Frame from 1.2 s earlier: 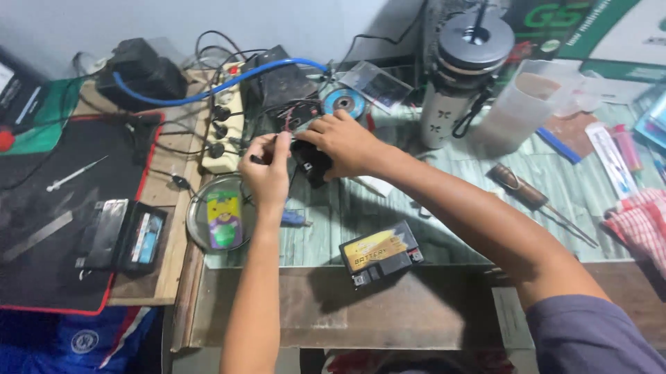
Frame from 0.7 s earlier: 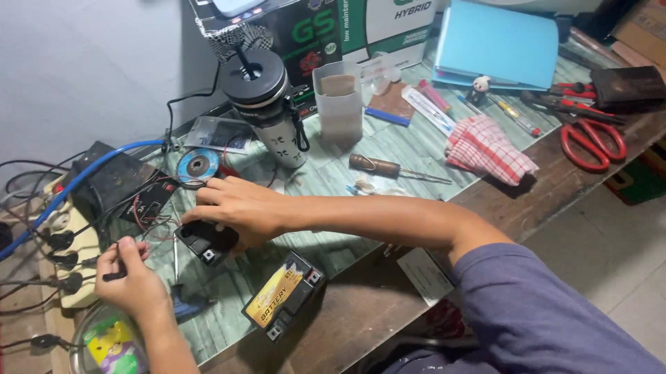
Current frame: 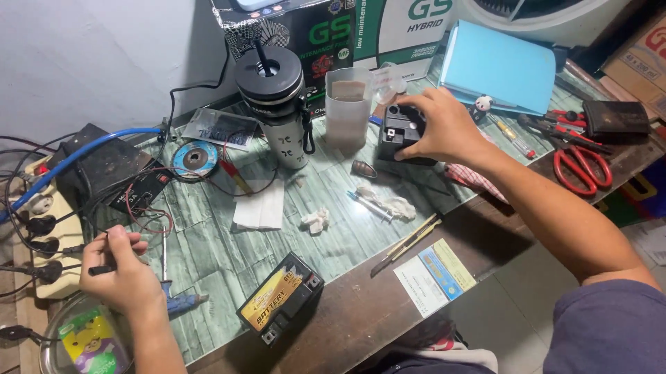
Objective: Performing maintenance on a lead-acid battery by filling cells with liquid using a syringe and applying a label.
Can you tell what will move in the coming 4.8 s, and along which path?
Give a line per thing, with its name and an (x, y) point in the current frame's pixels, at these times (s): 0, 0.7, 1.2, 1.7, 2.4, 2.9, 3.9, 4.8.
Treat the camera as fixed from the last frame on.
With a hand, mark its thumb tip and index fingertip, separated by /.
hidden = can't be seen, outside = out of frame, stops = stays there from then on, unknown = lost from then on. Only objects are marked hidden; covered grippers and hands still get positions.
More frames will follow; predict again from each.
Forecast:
black lead-acid battery: (404, 133) (394, 144) (398, 149) stops
battery with yellow label: (280, 298) (280, 298) (281, 303) (201, 255) (182, 221) stops
black alligator clamp: (104, 267) (105, 274) (104, 254) (77, 257) (127, 243) (137, 238) (132, 241) (131, 241)
red alligator clamp: (233, 172) (233, 172) (233, 172) (233, 172) (231, 171) (231, 170) (192, 169) (194, 181)
left hand: (113, 230)/(122, 233) (100, 240)/(103, 235) (26, 276)/(80, 225) outside/(34, 245) (76, 256)/(98, 233) (95, 244)/(114, 229) (54, 274)/(74, 236) (29, 284)/(49, 248)
right hand: (396, 160)/(397, 104) (370, 173)/(369, 117) (302, 323)/(267, 283) (212, 275)/(179, 241) (210, 173)/(221, 147) (228, 183)/(230, 172) (196, 183)/(184, 155) (245, 220)/(221, 197)

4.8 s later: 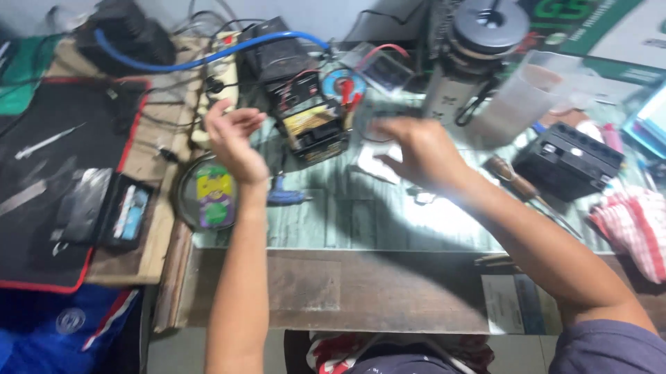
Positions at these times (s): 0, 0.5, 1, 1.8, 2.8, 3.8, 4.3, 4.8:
black lead-acid battery: (567, 161) (564, 157) (581, 152) (413, 212) (420, 213) stops
large crumpled white tissue: (509, 211) (509, 211) (509, 211) (509, 211) (509, 211) (513, 155) hidden hidden
thin syringe with blue tip: (485, 205) (485, 205) (485, 205) (485, 205) (485, 205) (485, 205) (483, 199) (466, 201)
left hand: (213, 122)/(229, 103) (243, 129)/(230, 107) (397, 180)/(393, 168) (389, 172)/(383, 147) (385, 166)/(384, 162) (402, 169)/(401, 171) (473, 188)/(497, 190) (367, 191)/(353, 205)
right hand: (377, 157)/(371, 126) (544, 172)/(583, 126) (552, 171)/(601, 125) (412, 246)/(406, 183) (538, 160)/(537, 156) (529, 166)/(535, 153) (520, 186)/(517, 178) (495, 201)/(493, 192)

